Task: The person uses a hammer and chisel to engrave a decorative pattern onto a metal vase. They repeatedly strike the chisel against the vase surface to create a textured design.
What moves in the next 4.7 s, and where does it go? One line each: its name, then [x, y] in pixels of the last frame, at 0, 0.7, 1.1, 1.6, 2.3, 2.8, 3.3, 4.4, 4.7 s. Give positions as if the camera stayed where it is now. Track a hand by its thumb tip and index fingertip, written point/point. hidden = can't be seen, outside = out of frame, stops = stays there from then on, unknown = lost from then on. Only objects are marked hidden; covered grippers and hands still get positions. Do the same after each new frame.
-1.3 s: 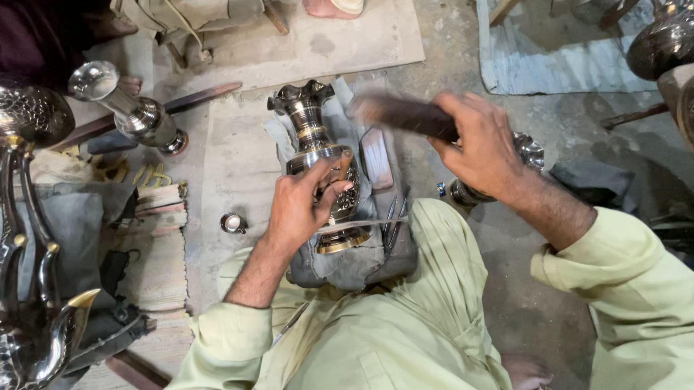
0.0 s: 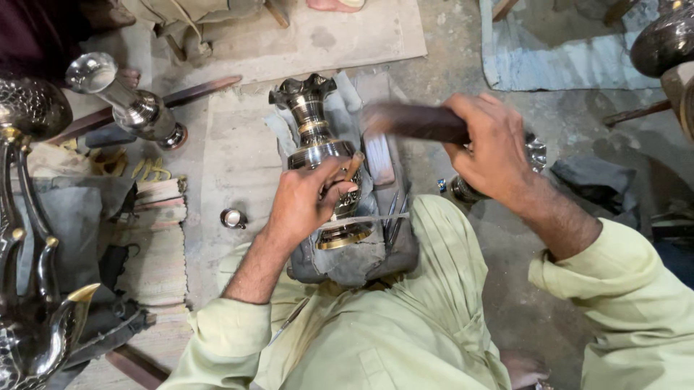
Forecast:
dark wooden hammer stick: [442, 126] [434, 148] [445, 139] [450, 136] [441, 129] [447, 135] [460, 148] [466, 171] [458, 190]
small chisel: [348, 172] [348, 170] [350, 171] [350, 169] [350, 170] [352, 171] [357, 173] [369, 182] [315, 163]
left hand: [353, 188]/[346, 161] [349, 186]/[348, 158] [350, 187]/[346, 165] [350, 186]/[347, 163] [350, 186]/[349, 160] [349, 188]/[352, 161] [354, 190]/[355, 167] [360, 194]/[372, 172] [328, 187]/[321, 169]
right hand: [451, 140]/[449, 113] [445, 165]/[445, 142] [458, 152]/[446, 127] [447, 144]/[444, 123] [440, 144]/[450, 121] [452, 150]/[446, 129] [461, 157]/[454, 133] [453, 188]/[465, 169] [440, 210]/[450, 195]

